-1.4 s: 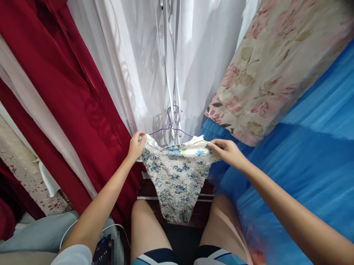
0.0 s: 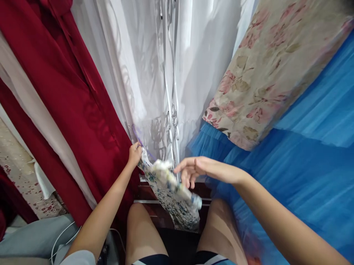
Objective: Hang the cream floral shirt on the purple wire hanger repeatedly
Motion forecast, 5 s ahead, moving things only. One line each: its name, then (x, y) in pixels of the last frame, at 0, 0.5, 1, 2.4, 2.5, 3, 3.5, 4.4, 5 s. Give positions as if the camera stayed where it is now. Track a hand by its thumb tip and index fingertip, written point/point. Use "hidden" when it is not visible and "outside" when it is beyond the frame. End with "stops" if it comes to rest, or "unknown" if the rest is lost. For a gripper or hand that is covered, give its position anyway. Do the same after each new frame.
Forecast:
cream floral shirt: (173, 195) (138, 225) (180, 177) (179, 173) (179, 174) (185, 171) (186, 177) (193, 178) (208, 180)
purple wire hanger: (139, 144) (161, 186) (195, 146) (181, 144) stops
left hand: (143, 142)/(142, 150) (200, 161)/(201, 162) (158, 160)/(168, 158) unknown
right hand: (191, 161)/(178, 173) (190, 190)/(193, 163) (222, 163)/(228, 160) (182, 185)/(185, 195) (183, 188)/(188, 198) (193, 164)/(194, 170) (186, 144)/(185, 148) (196, 182)/(197, 189) (211, 185)/(198, 184)

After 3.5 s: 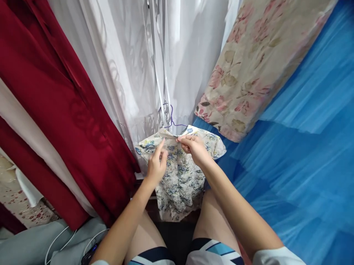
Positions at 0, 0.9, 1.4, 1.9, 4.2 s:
cream floral shirt: (180, 171) (187, 171) (201, 173) (196, 203) (175, 174)
right hand: (179, 139)/(178, 142) (190, 175)/(191, 182) (203, 176)/(192, 177) (207, 191)/(206, 194) (214, 135)/(202, 138)

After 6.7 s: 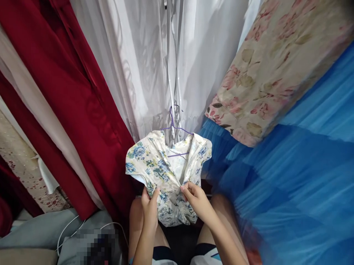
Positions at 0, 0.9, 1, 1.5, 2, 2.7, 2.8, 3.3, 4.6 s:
cream floral shirt: (170, 175) (178, 169) (177, 170) (168, 165) (182, 170) (195, 206) (200, 204) (201, 169) (182, 175)
right hand: (181, 186)/(185, 197) (176, 137)/(178, 142) (178, 143)/(179, 147) (176, 159)/(179, 163) (182, 183)/(186, 189) (198, 191)/(194, 194) (209, 188)/(201, 187) (204, 131)/(208, 135) (212, 150)/(202, 149)

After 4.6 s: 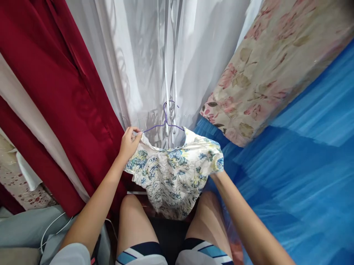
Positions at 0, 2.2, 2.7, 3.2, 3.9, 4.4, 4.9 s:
cream floral shirt: (174, 173) (140, 203) (143, 200) (165, 158) (175, 171) (174, 170) (182, 165)
purple wire hanger: (167, 134) (156, 172) (172, 171) (178, 124) (182, 132) stops
right hand: (205, 149)/(195, 148) (183, 196)/(190, 166) (196, 197)/(199, 185) (205, 150)/(210, 136) (198, 184)/(195, 185) (177, 184)/(181, 194) (180, 191)/(180, 198)

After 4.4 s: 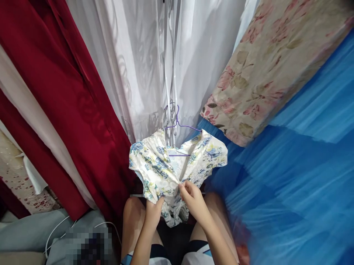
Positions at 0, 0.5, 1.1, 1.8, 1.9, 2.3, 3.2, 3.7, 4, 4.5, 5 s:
cream floral shirt: (176, 171) (184, 166) (180, 169) (182, 159) (180, 159) (192, 171) (196, 194) (164, 170) (165, 171) (163, 170) (164, 179)
left hand: (162, 196)/(154, 183) (184, 193)/(184, 196) (183, 196)/(186, 195) (143, 133)/(144, 134) (137, 139)/(139, 141) (163, 163)/(163, 165) (177, 192)/(170, 195) (142, 139)/(142, 141) (147, 137)/(149, 135) (129, 143)/(134, 137) (154, 136)/(157, 134)
right hand: (180, 184)/(183, 195) (182, 191)/(183, 198) (183, 140)/(182, 144) (181, 160)/(184, 164) (180, 164)/(183, 168) (201, 174)/(204, 181) (202, 171)/(202, 176) (188, 149)/(187, 152) (187, 157)/(186, 159) (182, 153)/(185, 159) (188, 160)/(185, 157)

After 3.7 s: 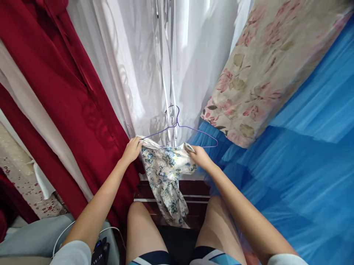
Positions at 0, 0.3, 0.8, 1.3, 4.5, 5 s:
cream floral shirt: (166, 173) (167, 174) (164, 173) (165, 182) hidden (170, 176)
purple wire hanger: (178, 136) (179, 140) (177, 142) (181, 142) hidden (167, 143)
left hand: (143, 143)/(144, 145) (148, 141)/(149, 139) (131, 147)/(136, 141) (155, 140)/(158, 137) unknown
right hand: (189, 151)/(188, 154) (188, 160)/(187, 162) (183, 156)/(187, 162) (189, 162)/(186, 160) (205, 229)/(192, 228) (171, 184)/(176, 192)

